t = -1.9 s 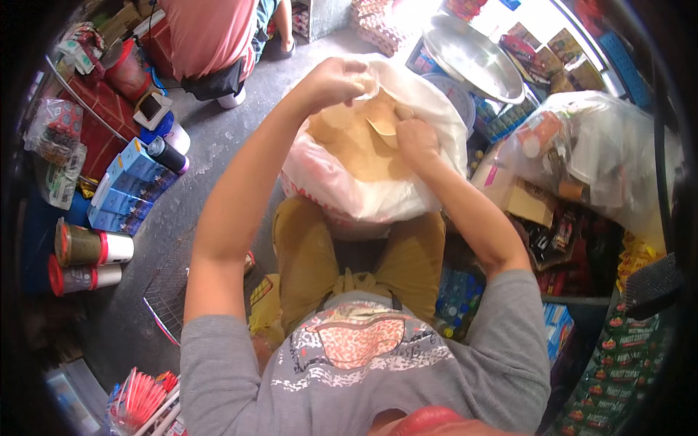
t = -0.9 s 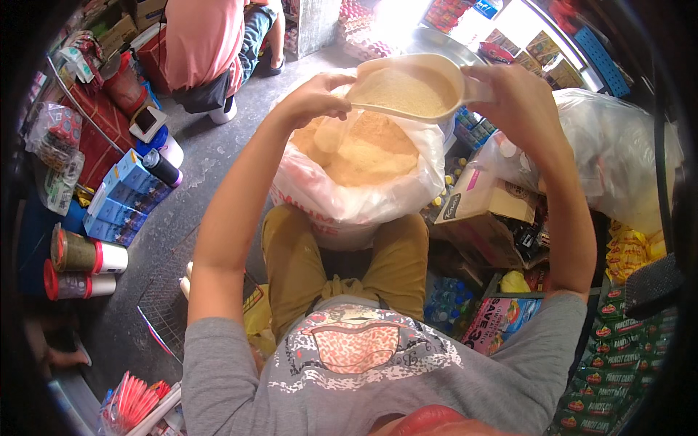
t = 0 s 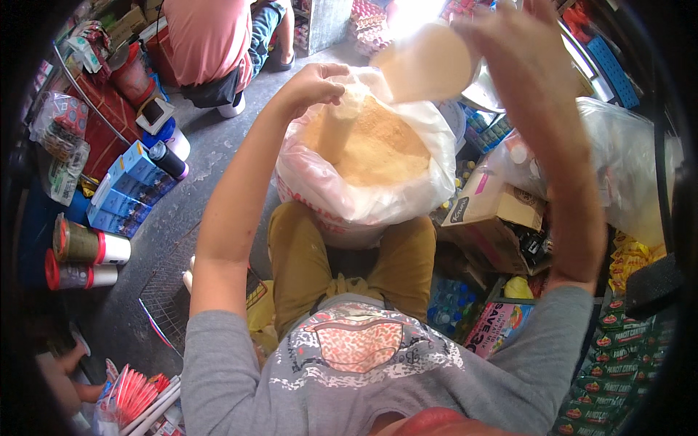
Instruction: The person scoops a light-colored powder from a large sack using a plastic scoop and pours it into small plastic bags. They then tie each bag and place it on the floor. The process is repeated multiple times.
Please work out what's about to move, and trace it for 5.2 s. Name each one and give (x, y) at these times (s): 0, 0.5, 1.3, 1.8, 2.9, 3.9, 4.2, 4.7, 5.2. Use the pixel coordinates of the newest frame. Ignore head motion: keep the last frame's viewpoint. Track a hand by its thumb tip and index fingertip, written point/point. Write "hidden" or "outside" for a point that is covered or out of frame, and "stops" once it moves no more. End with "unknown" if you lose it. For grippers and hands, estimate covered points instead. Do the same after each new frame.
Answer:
translucent plastic scoop: (425, 65) (383, 150) stops
small clear plastic sugar bag: (338, 125) (339, 129) (475, 68) (480, 69) (477, 38) (318, 163) (284, 235) (290, 224) (289, 226)
left hand: (342, 95)/(350, 77) (344, 87)/(358, 72) (338, 151)/(352, 134) (226, 227)/(223, 213) (284, 188)/(288, 172) (272, 174)/(291, 161) (295, 232)/(273, 200) (266, 198)/(270, 194) (251, 186)/(255, 188)
right hand: (476, 46)/(462, 24) (358, 104)/(361, 100) (498, 37)/(496, 41) (504, 54)/(502, 52) (506, 9)/(493, 2) (355, 57)/(331, 111) (264, 184)/(268, 196) (261, 205)/(262, 158) (268, 197)/(270, 189)

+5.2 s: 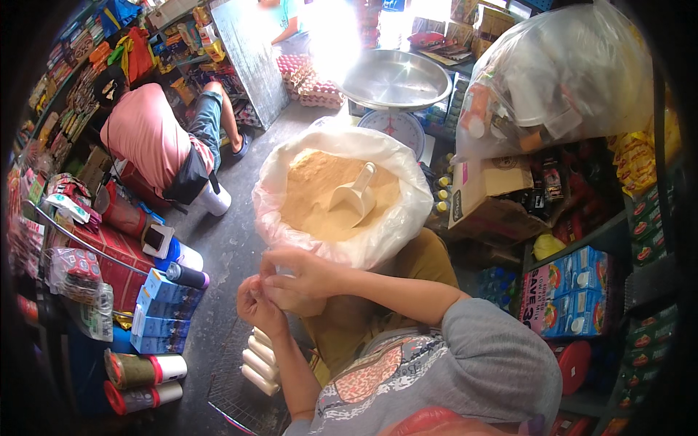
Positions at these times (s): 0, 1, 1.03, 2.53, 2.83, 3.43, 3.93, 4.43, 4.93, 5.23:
left hand: (255, 280)/(260, 280) (266, 299)/(269, 307) (260, 291)/(266, 301) (271, 288)/(266, 280) (273, 293)/(269, 289) (267, 294)/(266, 295) (273, 308)/(276, 309) (265, 310)/(264, 303) (267, 289)/(269, 285) (264, 289)/(265, 291)
right hand: (268, 287)/(268, 279) (279, 281)/(284, 279) (272, 273)/(275, 272) (279, 279)/(272, 278) (274, 285)/(268, 282) (276, 293)/(275, 287) (275, 290)/(276, 280) (280, 290)/(292, 291) (267, 284)/(274, 281) (276, 289)/(274, 285)

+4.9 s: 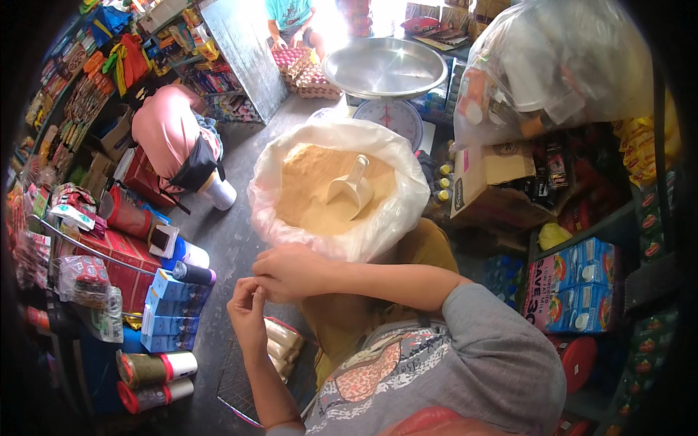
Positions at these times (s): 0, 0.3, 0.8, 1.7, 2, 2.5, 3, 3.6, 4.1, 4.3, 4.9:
small clear plastic sugar bag: (286, 296) (284, 294) (284, 300) (291, 308) (284, 299) (266, 298) (258, 359) (273, 330) stops
small clear plastic sugar bag: hidden hidden hidden hidden hidden hidden hidden hidden (324, 430) (323, 428) (318, 311)
left hand: (265, 286)/(267, 283) (262, 287)/(263, 288) (269, 289)/(266, 283) (272, 298)/(275, 300) (270, 291)/(273, 296) (287, 293)/(255, 294) (268, 353)/(252, 361) (292, 318)/(277, 316) (315, 428)/(310, 421) (313, 420)/(310, 419) (307, 291)/(306, 289)
right hand: (264, 283)/(271, 279) (273, 286)/(271, 283) (275, 289)/(275, 278) (274, 302)/(278, 293) (288, 296)/(290, 291) (328, 310)/(315, 299) (428, 251)/(435, 226) (430, 231)/(439, 206) (418, 237)/(424, 212) (419, 235)/(425, 212) (329, 309)/(318, 269)

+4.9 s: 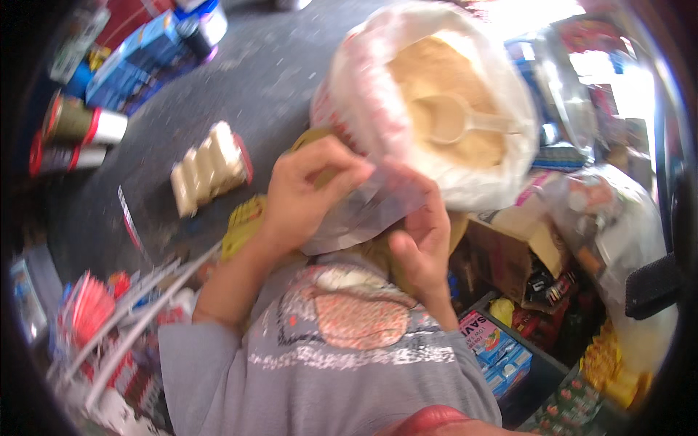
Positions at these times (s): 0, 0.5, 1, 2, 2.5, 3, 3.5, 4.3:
translucent plastic scoop: (453, 119) (453, 119) (453, 119) (453, 119) (453, 119) (453, 119) (471, 126) (444, 104)
small clear plastic sugar bag: (358, 213) (363, 216) (368, 216) (363, 161) (363, 134) (349, 154) (239, 154) (401, 70)
left hand: (364, 175)/(363, 172) (357, 184)/(349, 182) (348, 205)/(347, 210) (336, 171)/(348, 174) (342, 130)/(354, 115) (318, 141)/(348, 124) (210, 152)/(219, 125) (385, 72)/(402, 43)
right hand: (392, 235)/(403, 167) (371, 195)/(373, 190) (372, 194)/(375, 190) (399, 157)/(395, 149) (386, 154)/(379, 140) (366, 198)/(367, 183) (508, 144)/(514, 142) (469, 144)/(483, 132)

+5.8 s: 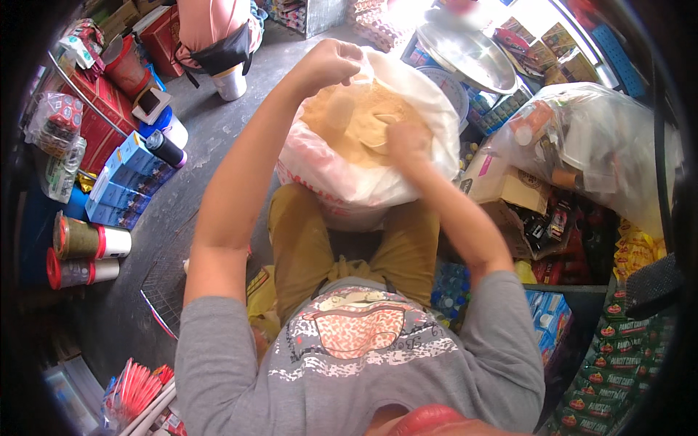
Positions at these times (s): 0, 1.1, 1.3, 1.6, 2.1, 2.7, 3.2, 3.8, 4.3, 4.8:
translucent plastic scoop: (378, 133) (412, 63) (407, 58) (403, 55) (398, 47) (397, 135) stops
small clear plastic sugar bag: (342, 107) (334, 111) (332, 112) (332, 113) (332, 114) (333, 112) (350, 87) (461, 25) (483, 49) (474, 48)
left hand: (353, 72)/(362, 59) (349, 81)/(355, 61) (347, 81)/(354, 60) (343, 82)/(344, 58) (344, 85)/(348, 62) (338, 75)/(345, 63) (335, 30)/(349, 21) (329, 124)/(350, 100) (205, 187)/(200, 184) (221, 237)/(213, 226)
right hand: (398, 140)/(401, 138) (479, 81)/(472, 40) (472, 64)/(461, 29) (470, 59)/(455, 23) (467, 44)/(461, 21) (390, 91)/(384, 62) (370, 46)/(372, 52) outside (513, 36)/(510, 38) (505, 28)/(506, 27)

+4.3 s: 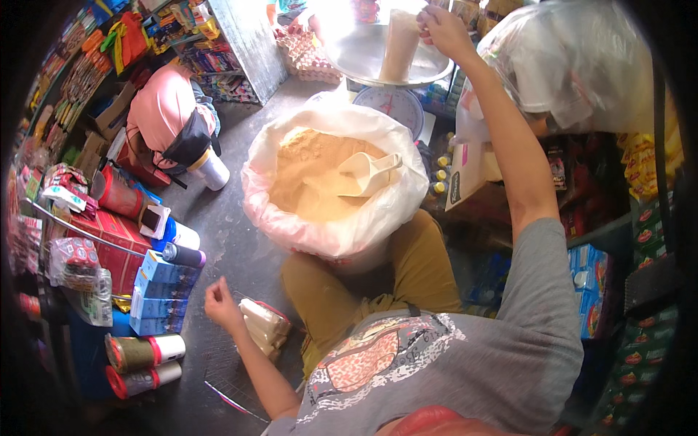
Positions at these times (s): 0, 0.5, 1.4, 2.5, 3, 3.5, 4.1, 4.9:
small clear plastic sugar bag: (400, 47) (393, 50) (388, 50) (344, 205) (334, 219) (323, 154) (280, 277) (288, 288)
left hand: (223, 281)/(218, 279) (256, 315)/(246, 308) (279, 203)/(272, 189) (366, 220)/(336, 163) (295, 166)/(298, 146) (248, 170)/(302, 131) (268, 257)/(264, 245) (264, 291)/(254, 287)
right hand: (419, 17)/(419, 20) (408, 14)/(410, 11) outside (365, 173)/(374, 180) (328, 169)/(320, 173) (326, 76)/(309, 82) (249, 246)/(237, 250) (286, 287)/(284, 276)

